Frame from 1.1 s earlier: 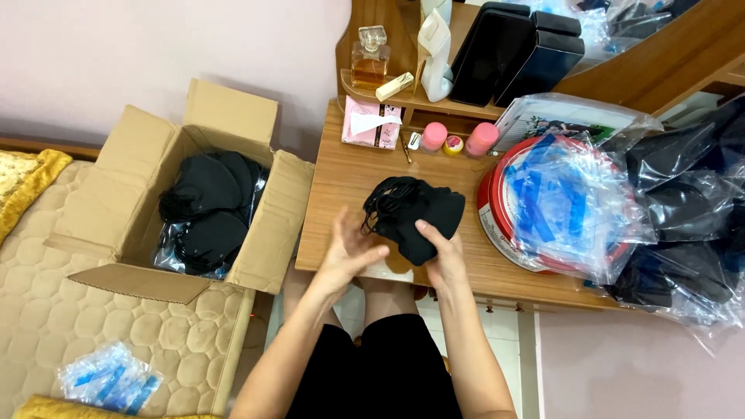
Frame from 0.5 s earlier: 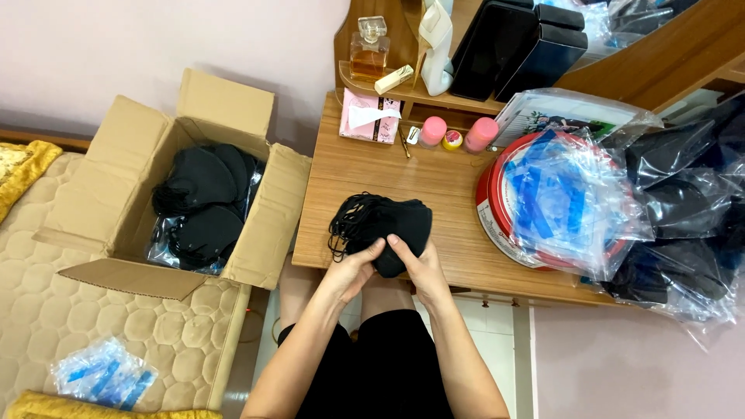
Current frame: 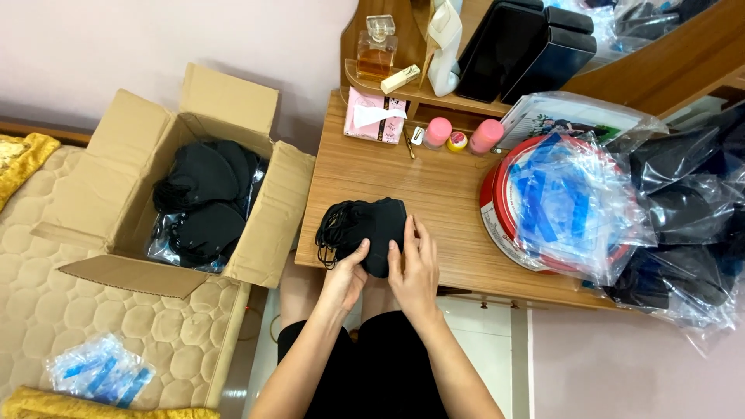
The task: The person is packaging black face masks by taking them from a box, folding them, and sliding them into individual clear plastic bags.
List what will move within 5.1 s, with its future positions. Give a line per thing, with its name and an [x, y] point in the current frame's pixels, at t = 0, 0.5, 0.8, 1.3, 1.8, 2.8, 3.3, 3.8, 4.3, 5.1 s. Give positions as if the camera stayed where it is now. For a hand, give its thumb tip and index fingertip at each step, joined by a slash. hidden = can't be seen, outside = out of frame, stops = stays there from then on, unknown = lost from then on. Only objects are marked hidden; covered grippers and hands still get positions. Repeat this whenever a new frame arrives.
stack of black face masks: [364, 234] [359, 233] [357, 234] [315, 237] [324, 238] [350, 236] [351, 235] [351, 236] [350, 236] [313, 238]
single black face mask: hidden hidden [370, 230] [417, 202] [411, 215] [415, 214] [415, 214] [415, 214] [415, 214] hidden
single black face mask: hidden hidden hidden hidden hidden hidden hidden hidden [362, 230] [413, 203]
left hand: [369, 233]/[363, 226] [367, 237]/[361, 229] [371, 240]/[361, 234] [324, 246]/[318, 238] [333, 246]/[327, 239] [363, 242]/[347, 235] [366, 237]/[350, 231] [366, 236]/[350, 230] [367, 242]/[353, 239] [322, 251]/[314, 238]
right hand: [395, 242]/[408, 213] [381, 245]/[382, 238] [388, 241]/[393, 238] [437, 206]/[442, 202] [427, 217]/[438, 209] [396, 239]/[395, 224] [382, 248]/[396, 221] [383, 249]/[390, 225] [383, 249]/[383, 247] [440, 207]/[448, 203]

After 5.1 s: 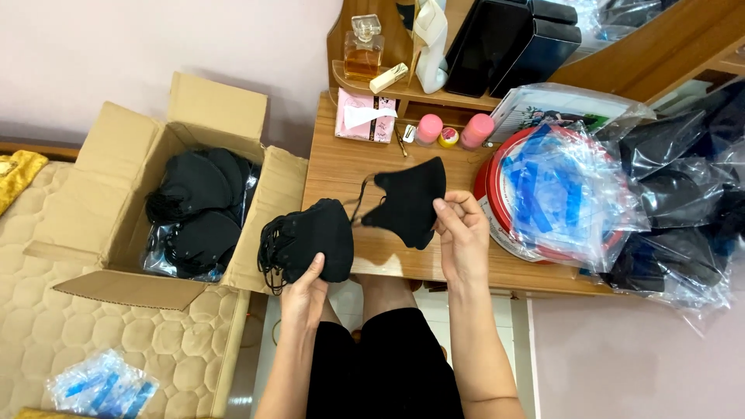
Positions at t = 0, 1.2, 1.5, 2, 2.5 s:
stack of black face masks: [311, 241] [336, 241] [344, 240] [350, 240] [350, 240]
left hand: [321, 253]/[312, 241] [348, 253]/[340, 244] [356, 248]/[345, 242] [368, 245]/[349, 240] [362, 257]/[356, 237]
right hand: [436, 203]/[444, 199] [426, 217]/[437, 204] [422, 218]/[426, 204] [384, 244]/[395, 214] [376, 251]/[375, 242]

